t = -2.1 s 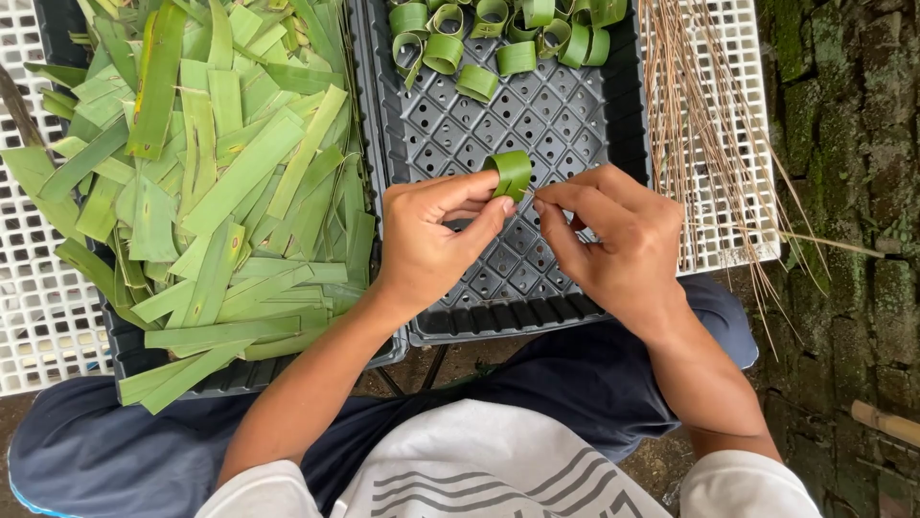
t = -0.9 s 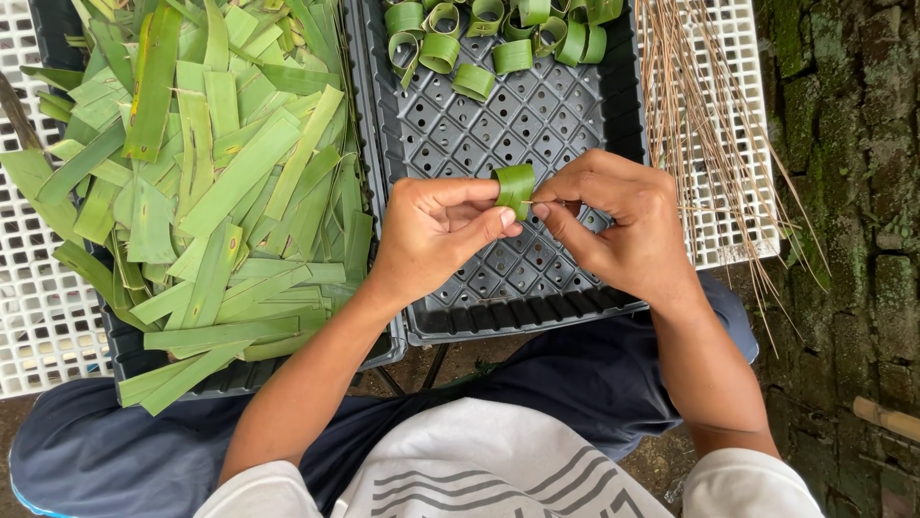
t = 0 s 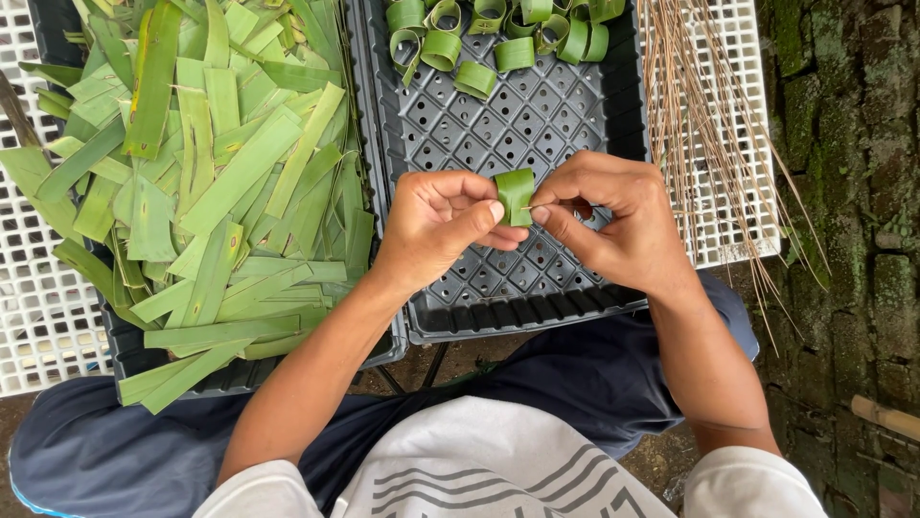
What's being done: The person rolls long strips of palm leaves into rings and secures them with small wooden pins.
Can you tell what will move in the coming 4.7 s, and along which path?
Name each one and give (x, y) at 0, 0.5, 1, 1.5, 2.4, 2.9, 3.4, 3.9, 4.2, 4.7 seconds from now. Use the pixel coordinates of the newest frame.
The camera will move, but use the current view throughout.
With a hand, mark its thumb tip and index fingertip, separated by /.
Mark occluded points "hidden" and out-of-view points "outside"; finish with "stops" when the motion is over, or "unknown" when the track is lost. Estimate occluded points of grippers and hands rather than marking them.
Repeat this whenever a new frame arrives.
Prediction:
green palm leaf ring: (515, 197) (515, 194) (515, 196) (515, 185) (516, 180) (533, 212) (530, 199) hidden hidden hidden
thin wooden stick: (532, 209) (535, 207) (530, 208) (534, 198) (536, 200) hidden hidden hidden hidden (694, 99)
left hand: (504, 213)/(515, 210) (504, 209)/(513, 205) (503, 210)/(511, 206) (506, 209)/(519, 193) (507, 205)/(516, 207) (518, 229)/(527, 220) (506, 209)/(510, 210) outside outside (258, 212)/(269, 197)
right hand: (531, 204)/(531, 213) (537, 202)/(537, 212) (526, 204)/(528, 211) (538, 195)/(536, 199) (533, 187)/(533, 201) (517, 255)/(533, 179) (516, 247)/(544, 160) (786, 168)/(741, 132) (788, 141)/(755, 106) (717, 129)/(685, 108)

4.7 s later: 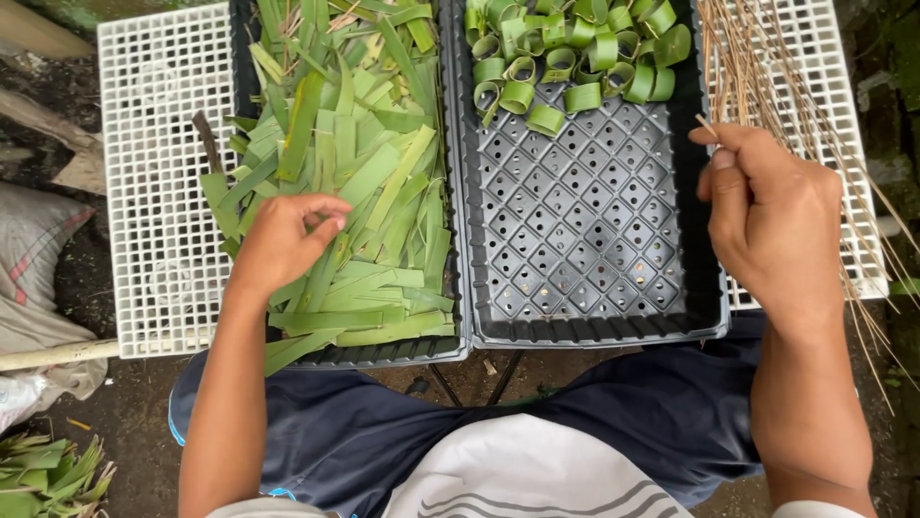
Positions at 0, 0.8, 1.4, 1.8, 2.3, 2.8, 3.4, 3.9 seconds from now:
thin wooden stick: (706, 127) (652, 161) (633, 165) (628, 173) (624, 184) (621, 202) (616, 228) (626, 206)
green palm leaf strip: hidden hidden hidden hidden hidden (516, 143) (578, 169) (585, 172)
light green palm leaf strip: hidden hidden (355, 247) (353, 274) hidden hidden hidden hidden
left hand: (343, 221)/(352, 210) (366, 281)/(377, 269) (358, 206)/(350, 196) (375, 225)/(375, 226) (386, 182)/(379, 171) (511, 132)/(506, 123) (572, 159)/(569, 150) (569, 163)/(574, 155)
right hand: (728, 152)/(700, 134) (643, 186)/(650, 165) (628, 191)/(638, 171) (626, 201)/(634, 177) (626, 205)/(630, 181) (606, 221)/(611, 179) (588, 214)/(580, 213) (585, 202)/(587, 213)

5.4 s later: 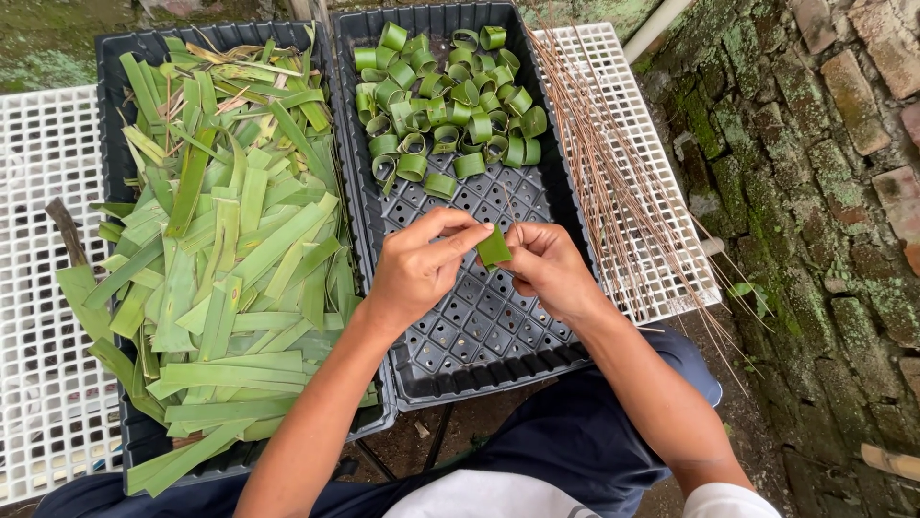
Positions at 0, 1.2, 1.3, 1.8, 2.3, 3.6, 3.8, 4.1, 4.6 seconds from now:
thin wooden stick: (513, 219) (528, 214) (528, 216) (523, 251) (523, 252) (472, 246) (471, 248) (469, 256) (480, 257)
green palm leaf strip: (493, 248) (495, 230) (495, 230) (489, 241) (486, 237) (446, 238) (451, 243) (453, 241) (457, 237)
left hand: (461, 230)/(494, 228) (486, 244)/(482, 236) (492, 247)/(483, 243) (493, 252)/(497, 258) (502, 259)/(500, 240) (463, 253)/(461, 238) (467, 256)/(466, 239) (468, 254)/(467, 232) (465, 254)/(470, 231)
right hand: (494, 257)/(510, 267) (498, 258)/(496, 256) (498, 256)/(496, 254) (485, 265)/(487, 260) (491, 252)/(496, 257) (495, 249)/(477, 246) (482, 254)/(470, 252) (477, 256)/(472, 258) (486, 253)/(481, 262)

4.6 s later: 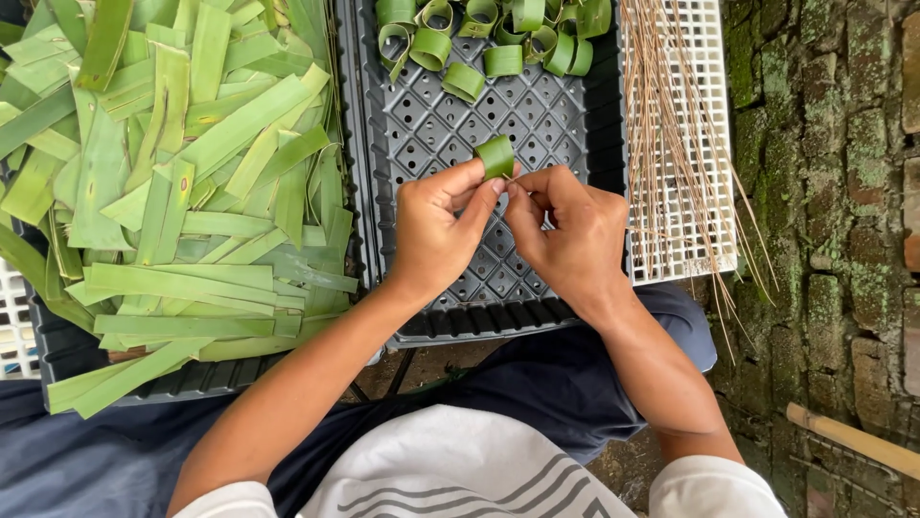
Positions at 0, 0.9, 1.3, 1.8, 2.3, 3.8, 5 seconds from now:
thin wooden stick: (517, 187) (535, 211) (538, 209) (511, 181) (514, 184) (521, 205) (522, 199)
green palm leaf strip: (494, 157) (502, 169) (499, 165) (496, 161) (497, 167) (506, 196) (509, 185)
left hand: (501, 179)/(512, 152) (498, 181)/(525, 177) (489, 184)/(514, 175) (490, 182)/(501, 161) (486, 188)/(503, 157) (496, 211)/(503, 206) (500, 205)/(509, 196)

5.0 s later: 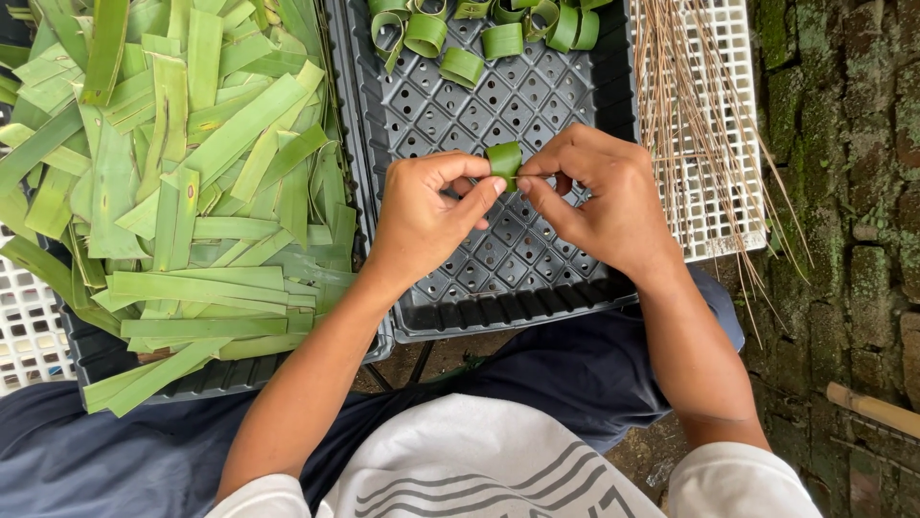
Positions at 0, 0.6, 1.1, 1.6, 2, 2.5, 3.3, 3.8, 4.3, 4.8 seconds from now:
thin wooden stick: (519, 177) (514, 167) hidden hidden hidden hidden hidden (570, 174) (539, 190) (537, 179)
green palm leaf strip: (505, 163) (497, 153) (498, 168) (523, 194) (517, 189) (479, 122) hidden hidden hidden hidden
left hand: (496, 184)/(506, 174) (491, 173)/(502, 181) (494, 180)/(503, 173) (502, 199)/(520, 194) (495, 195)/(511, 190) (464, 146)/(460, 139) (612, 11)/outside (566, 168)/(576, 169) (288, 221)/(305, 205) (265, 288)/(277, 279)
right hand: (524, 176)/(521, 180) (522, 159)/(519, 172) (525, 183)/(543, 154) (501, 214)/(522, 153) (504, 204)/(521, 153) (759, 262)/(712, 145) (717, 126)/(693, 92) (577, 177)/(570, 171) (551, 193)/(542, 189) (541, 185)/(540, 181)

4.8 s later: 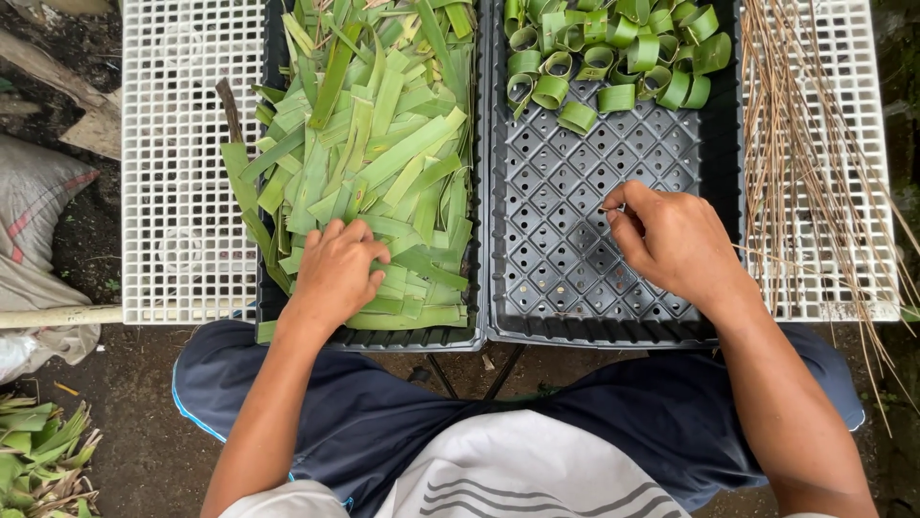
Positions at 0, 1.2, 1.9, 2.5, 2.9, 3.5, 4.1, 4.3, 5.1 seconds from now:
thin wooden stick: (612, 210) (621, 211) (622, 220) (622, 230) (635, 200) (629, 228) (647, 202) (652, 199) (668, 208)
green palm leaf strip: hidden (501, 135) (553, 122) (550, 124) (560, 133) (583, 165) (598, 166) (607, 191) (615, 203)
left hand: (375, 274)/(385, 269) (498, 126)/(491, 116) (542, 120)/(538, 117) (539, 122)/(533, 122) (553, 130)/(551, 122) (579, 158)/(575, 153) (587, 166)/(587, 151) (592, 175)/(602, 162) (588, 176)/(615, 184)
right hand: (615, 214)/(615, 212) (606, 219)/(606, 211) (589, 225)/(589, 211) (581, 220)/(582, 225) (631, 194)/(620, 183) (612, 206)/(601, 206) (602, 208)/(606, 213) (612, 211)/(612, 221) (626, 218)/(614, 220)

